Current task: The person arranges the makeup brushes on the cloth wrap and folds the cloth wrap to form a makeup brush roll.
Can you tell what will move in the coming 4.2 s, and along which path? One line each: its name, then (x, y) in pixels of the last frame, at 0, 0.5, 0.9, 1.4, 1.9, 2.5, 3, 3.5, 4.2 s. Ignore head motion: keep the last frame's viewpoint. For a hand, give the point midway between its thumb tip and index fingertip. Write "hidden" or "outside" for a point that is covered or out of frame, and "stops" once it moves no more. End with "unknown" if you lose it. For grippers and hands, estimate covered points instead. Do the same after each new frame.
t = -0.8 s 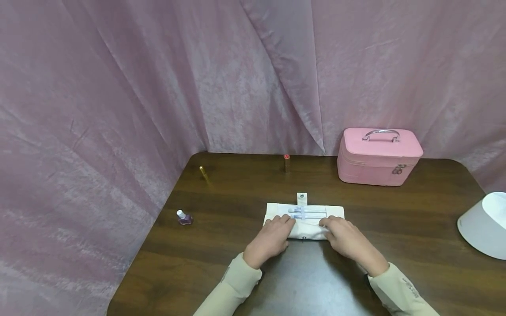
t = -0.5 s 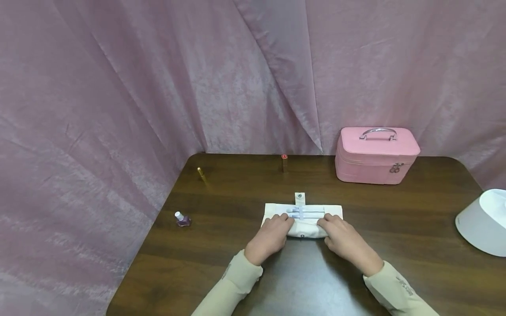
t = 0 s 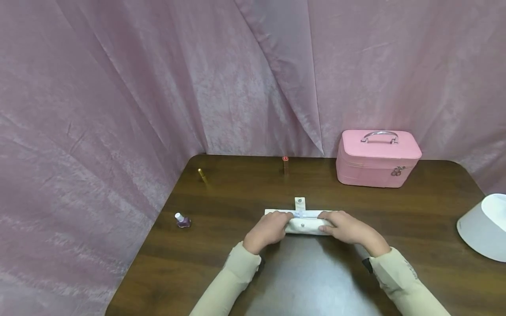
left hand: (284, 224) (285, 214) (293, 224) (296, 230) (296, 231) unknown
right hand: (314, 225) (313, 216) (313, 214) (309, 214) (299, 199) (298, 210) (300, 213) (301, 215) (301, 217)

